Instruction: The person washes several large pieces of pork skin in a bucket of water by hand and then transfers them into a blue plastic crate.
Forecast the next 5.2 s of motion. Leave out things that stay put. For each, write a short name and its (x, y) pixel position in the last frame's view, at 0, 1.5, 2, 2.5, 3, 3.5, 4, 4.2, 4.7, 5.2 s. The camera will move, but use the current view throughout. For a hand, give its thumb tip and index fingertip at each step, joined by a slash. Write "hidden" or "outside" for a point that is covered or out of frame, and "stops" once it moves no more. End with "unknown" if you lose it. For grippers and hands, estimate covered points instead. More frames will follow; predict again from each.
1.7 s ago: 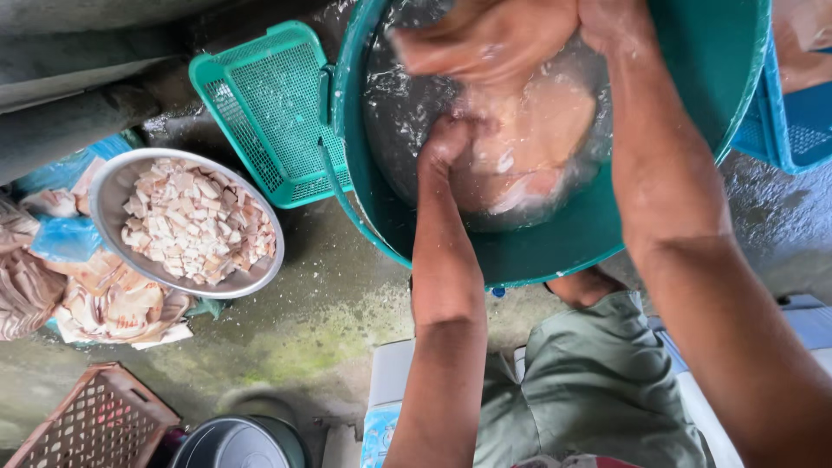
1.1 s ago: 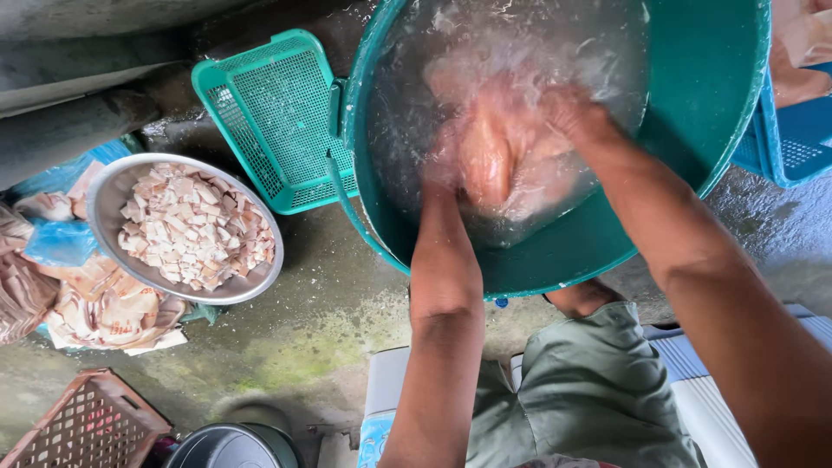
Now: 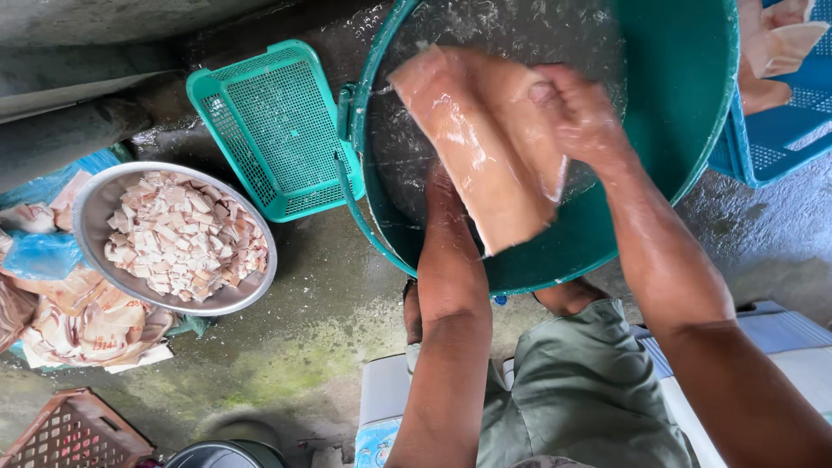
flat pork skin slabs: (481, 140) (485, 104) (493, 118) (522, 167) (515, 187) (581, 178) (713, 138) (762, 100) (723, 41) (707, 8)
left hand: (469, 128)/(485, 120) (491, 104)/(469, 81) (486, 149)/(472, 138) (541, 164)/(521, 139) (529, 190)/(511, 166) (595, 183)/(570, 158) (685, 167)/(671, 150) (727, 137)/(713, 121) (702, 92)/(688, 80) (710, 92)/(694, 45)
right hand: (544, 86)/(543, 69) (509, 101)/(497, 97) (544, 135)/(545, 103) (585, 183)/(568, 158) (567, 194)/(574, 187) (639, 201)/(630, 198) (810, 140)/(814, 132) outside (792, 35)/(799, 22) (736, 56)/(746, 30)

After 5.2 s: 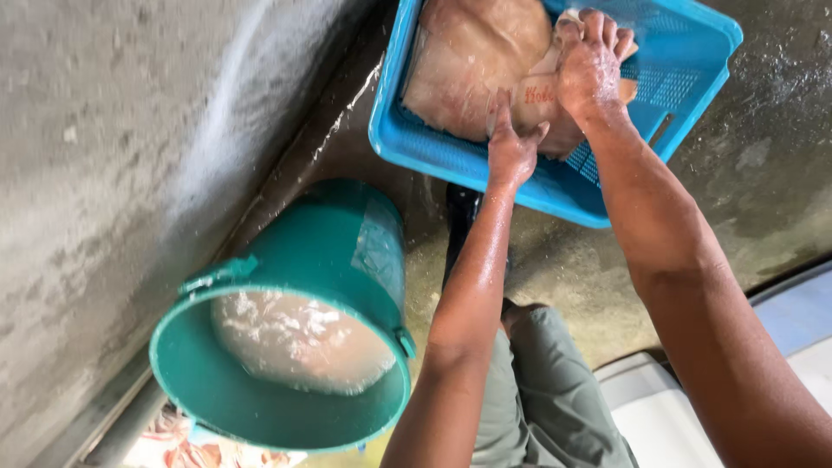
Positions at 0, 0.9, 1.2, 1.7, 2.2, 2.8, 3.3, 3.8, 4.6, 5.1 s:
bunch of folded pork skin: (313, 341) (313, 341) (346, 273) (367, 277) (278, 284) (300, 251) (300, 252) (277, 268) (327, 292) (339, 260)
left hand: (547, 124)/(496, 86) (282, 287)/(248, 277) (309, 254)/(312, 250) (328, 264)/(349, 251) (279, 276)/(301, 254) (273, 262)/(308, 222) (304, 254)/(317, 239) (294, 250)/(278, 238) (321, 253)/(335, 236) (317, 246)/(335, 228)
right hand: (570, 55)/(561, 24) (304, 284)/(290, 261) (371, 215)/(393, 200) (371, 201)/(377, 188) (273, 270)/(266, 267) (272, 216)/(294, 180) (292, 175)/(312, 162) (226, 243)/(236, 227) (290, 307)/(296, 282) (328, 196)/(356, 183)

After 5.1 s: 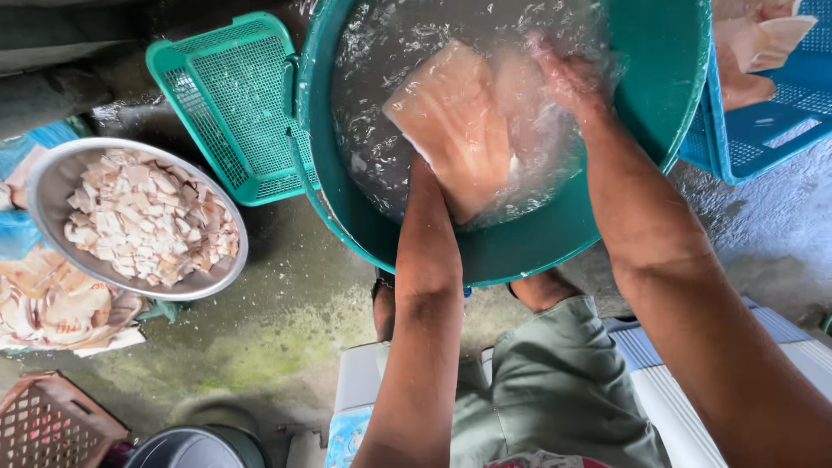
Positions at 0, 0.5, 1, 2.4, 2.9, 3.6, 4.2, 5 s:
bunch of folded pork skin: (468, 130) (485, 143) (496, 159) (505, 182) (496, 167) (518, 174) (506, 145) (484, 156)
left hand: (449, 100)/(461, 97) (458, 121)/(469, 120) (469, 133)/(461, 121) (485, 152)/(473, 133) (499, 154)/(470, 130) (517, 169)/(491, 132) (470, 125)/(479, 132) (482, 147)/(469, 127)
right hand: (539, 43)/(549, 54) (518, 130)/(554, 100) (534, 142)/(549, 136) (547, 190)/(547, 183) (523, 165)/(519, 159) (528, 208)/(519, 201) (540, 70)/(530, 84) (505, 130)/(508, 89)

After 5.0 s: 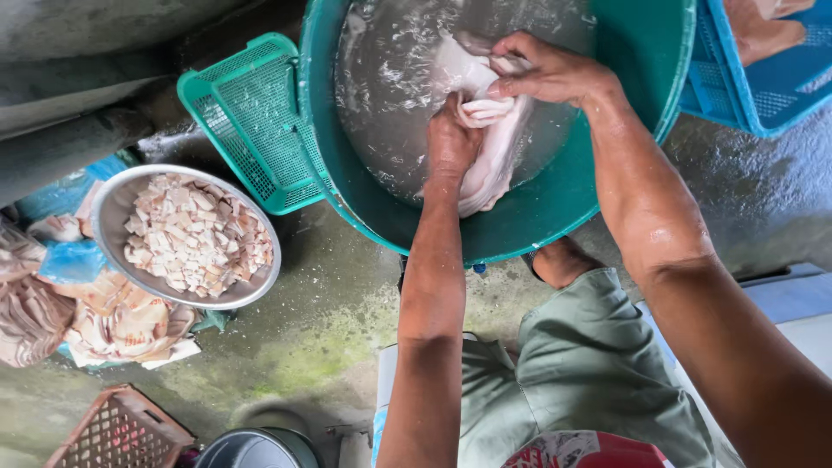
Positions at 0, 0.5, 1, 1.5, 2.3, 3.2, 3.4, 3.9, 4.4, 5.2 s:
bunch of folded pork skin: (484, 124) (443, 122) (439, 139) (458, 121) (489, 116) (471, 88) (461, 103) (479, 95) (471, 92) (478, 130)
left hand: (481, 115)/(467, 97) (458, 133)/(444, 126) (429, 146)/(422, 126) (396, 67)/(408, 69) (455, 103)/(460, 84) (442, 79)/(448, 89) (425, 85)/(436, 73) (446, 100)/(450, 91) (439, 86)/(447, 89) (446, 126)/(436, 112)
right hand: (499, 93)/(499, 52) (465, 88)/(479, 64) (527, 43)/(516, 61) (489, 82)/(494, 65) (518, 126)/(504, 101) unknown

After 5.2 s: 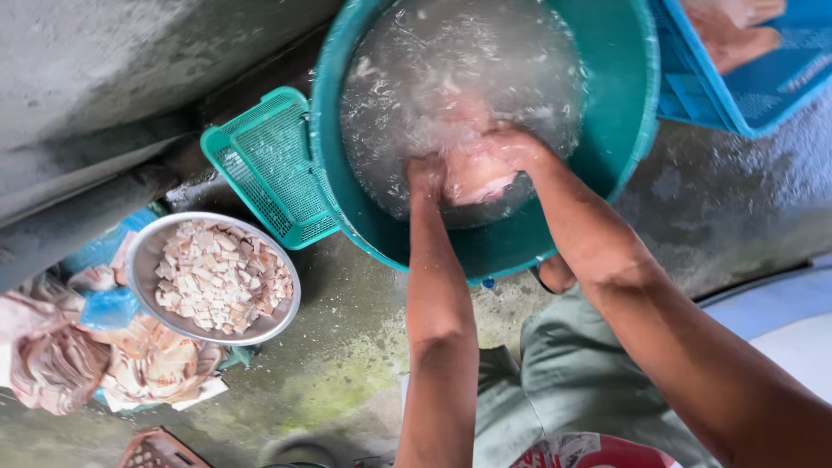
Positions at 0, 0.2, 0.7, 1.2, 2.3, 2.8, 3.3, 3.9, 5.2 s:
bunch of folded pork skin: (473, 156) (453, 142) (466, 121) (489, 108) outside (592, 1) (592, 1) hidden hidden
left hand: (441, 156)/(431, 144) (448, 163)/(429, 145) (489, 164)/(475, 135) (536, 152)/(522, 120) outside (671, 0)/outside (654, 2)/outside (447, 113)/(419, 95) (399, 94)/(429, 77)
right hand: (475, 160)/(467, 137) (492, 161)/(495, 129) (532, 157)/(526, 147) (570, 154)/(570, 139) (759, 1)/outside (653, 39)/(672, 19) outside (494, 66)/(519, 39) (520, 2)/(512, 4)

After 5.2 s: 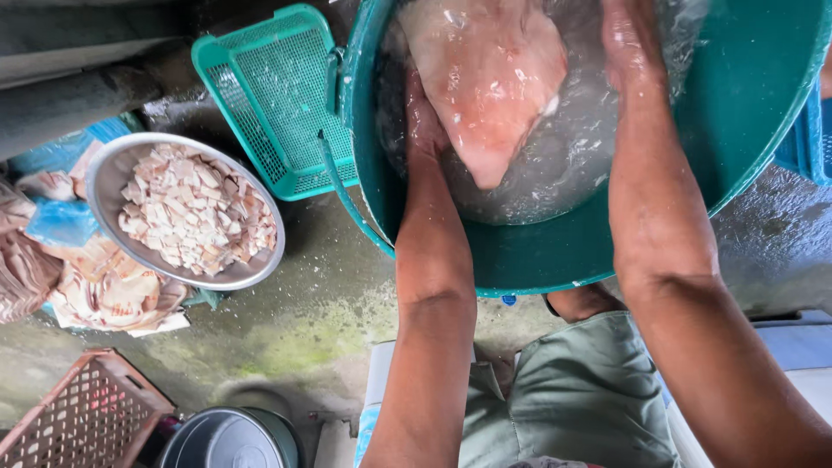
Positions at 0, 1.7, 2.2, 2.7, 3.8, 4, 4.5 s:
large pink pork skin pieces: (486, 81) (517, 81) (542, 115) (557, 161) (552, 152) (546, 158) (537, 182)
left hand: (408, 66)/(449, 50) (476, 85)/(474, 80) (502, 112)/(494, 98) (533, 128)/(533, 95) (541, 149)/(537, 71) (544, 152)/(541, 76) (542, 115)/(552, 101)

